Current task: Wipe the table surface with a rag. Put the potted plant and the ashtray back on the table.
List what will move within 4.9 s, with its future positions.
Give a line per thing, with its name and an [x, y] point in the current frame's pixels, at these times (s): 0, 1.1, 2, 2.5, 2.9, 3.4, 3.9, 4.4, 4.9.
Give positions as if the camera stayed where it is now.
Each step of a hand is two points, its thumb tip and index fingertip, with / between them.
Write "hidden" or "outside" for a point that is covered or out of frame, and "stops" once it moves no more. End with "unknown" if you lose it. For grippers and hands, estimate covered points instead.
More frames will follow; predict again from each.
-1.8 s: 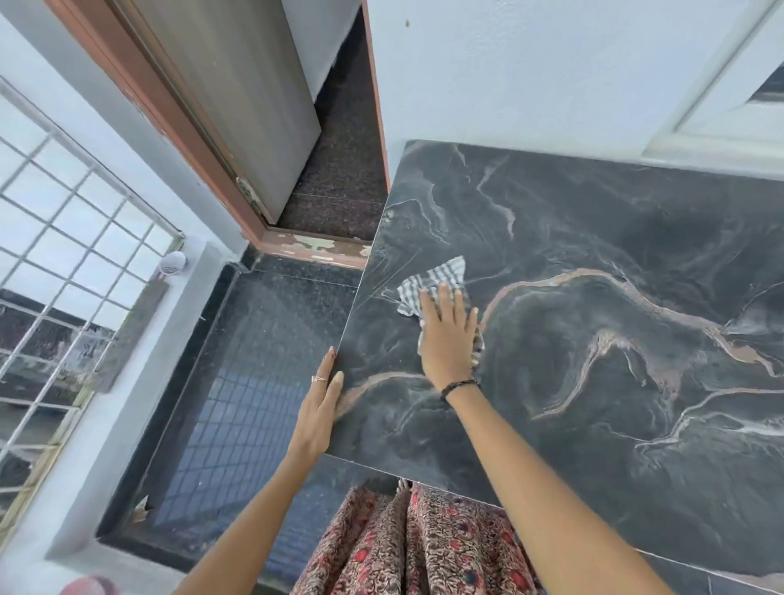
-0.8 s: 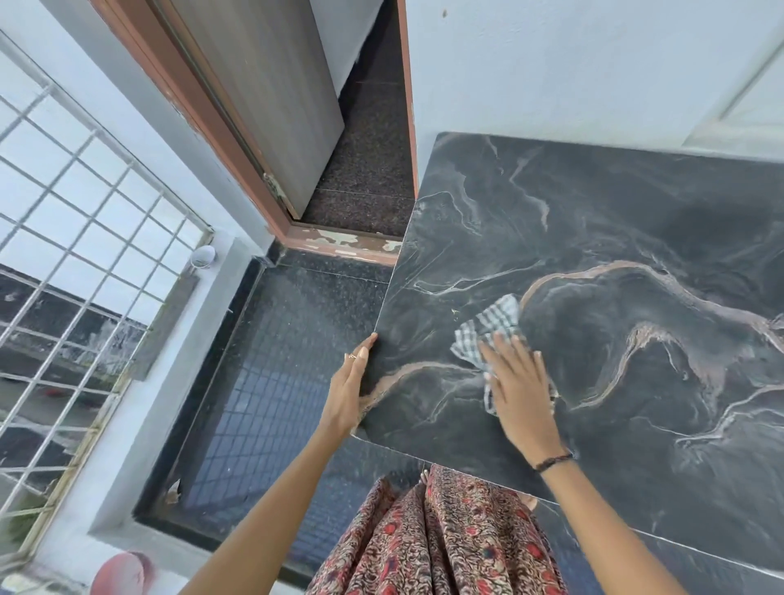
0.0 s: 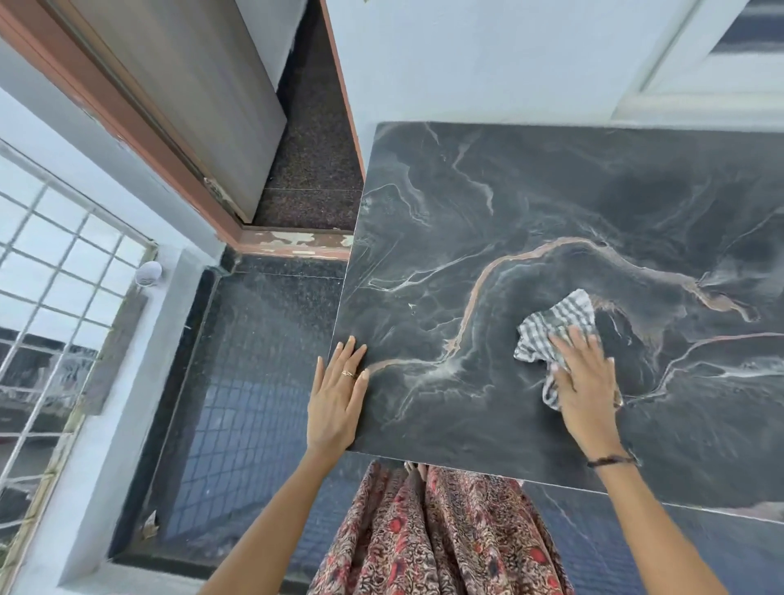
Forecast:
checkered rag: [561, 334] [642, 440] outside outside outside outside outside stops
left hand: [363, 370]/[364, 343] [565, 412]/[541, 384] outside outside outside outside outside outside outside
right hand: [558, 366]/[549, 334] [643, 505]/[635, 449] outside outside unknown

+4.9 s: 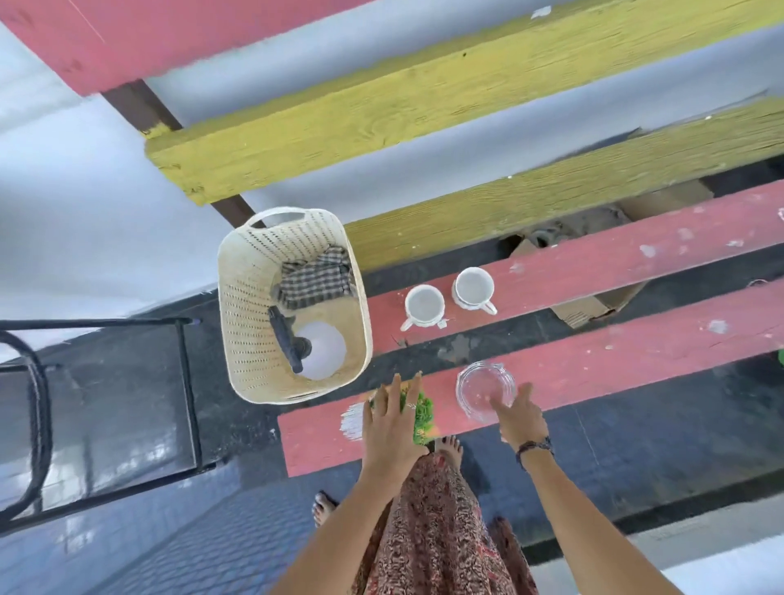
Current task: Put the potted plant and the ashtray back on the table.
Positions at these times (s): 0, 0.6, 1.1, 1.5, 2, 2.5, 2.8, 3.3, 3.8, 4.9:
small green potted plant: [416, 415] [396, 420] [127, 583] outside outside outside outside outside outside outside
clear glass ashtray: [485, 391] [481, 403] [249, 538] outside outside outside outside outside stops
left hand: [424, 439]/[414, 369] [381, 428]/[383, 386] outside/[114, 544] outside outside outside outside outside outside outside
right hand: [490, 394]/[518, 388] [508, 421]/[513, 402] [294, 538]/[294, 525] outside outside outside outside outside outside outside

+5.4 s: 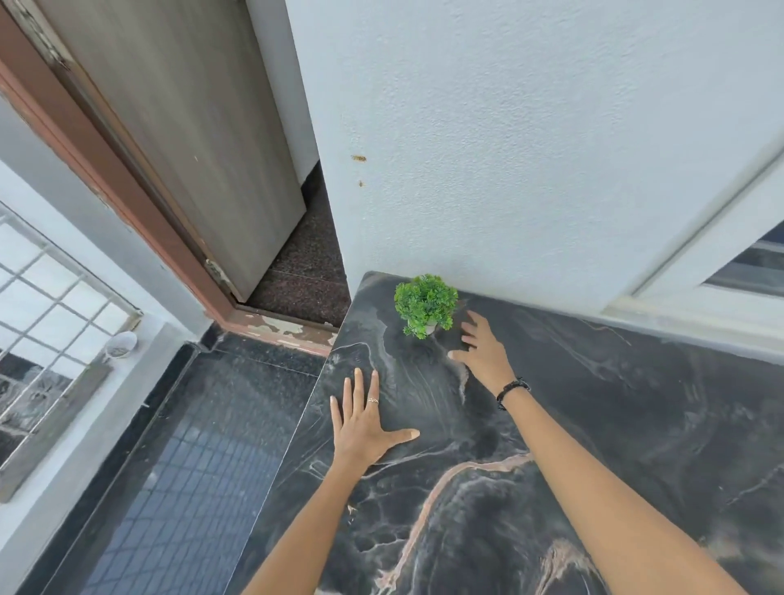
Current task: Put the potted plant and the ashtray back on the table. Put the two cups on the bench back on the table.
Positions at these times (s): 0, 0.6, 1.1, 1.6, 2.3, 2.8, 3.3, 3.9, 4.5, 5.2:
left hand: [418, 425]/[371, 366] outside/[599, 577] outside outside outside outside outside outside unknown
right hand: [449, 355]/[467, 314] outside/[642, 584] outside outside outside outside outside outside unknown

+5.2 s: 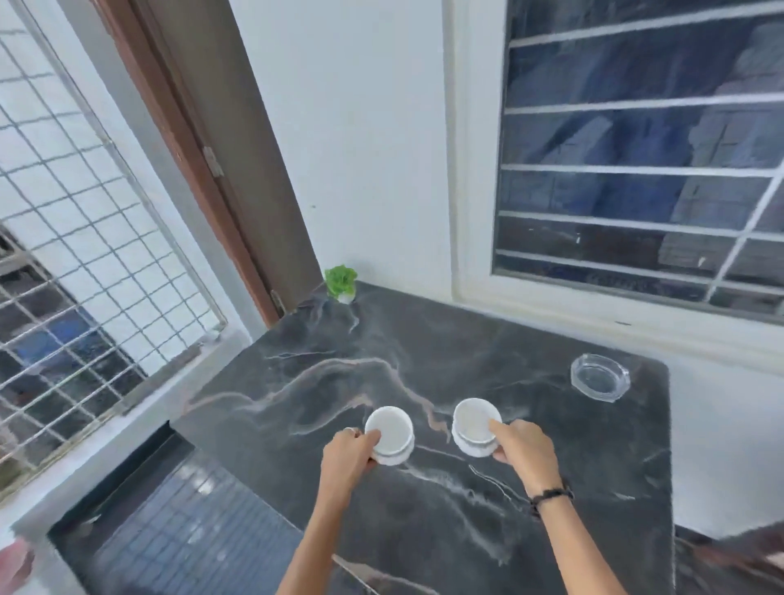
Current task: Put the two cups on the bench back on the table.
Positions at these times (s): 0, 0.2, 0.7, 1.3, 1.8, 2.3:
white cup: [390, 434] [384, 406] [359, 369] [355, 372] [353, 372] [356, 366]
white cup: [475, 426] [458, 422] [440, 404] [443, 409] [426, 395] [432, 399]
left hand: [376, 433]/[379, 446] [373, 401]/[372, 413] [354, 364]/[349, 375] [345, 363]/[348, 375] [345, 367]/[344, 373] [346, 361]/[344, 360]
right hand: [488, 419]/[493, 441] [468, 415]/[472, 432] [448, 402]/[450, 411] [454, 408]/[456, 412] [422, 377]/[437, 370] [432, 403]/[444, 387]

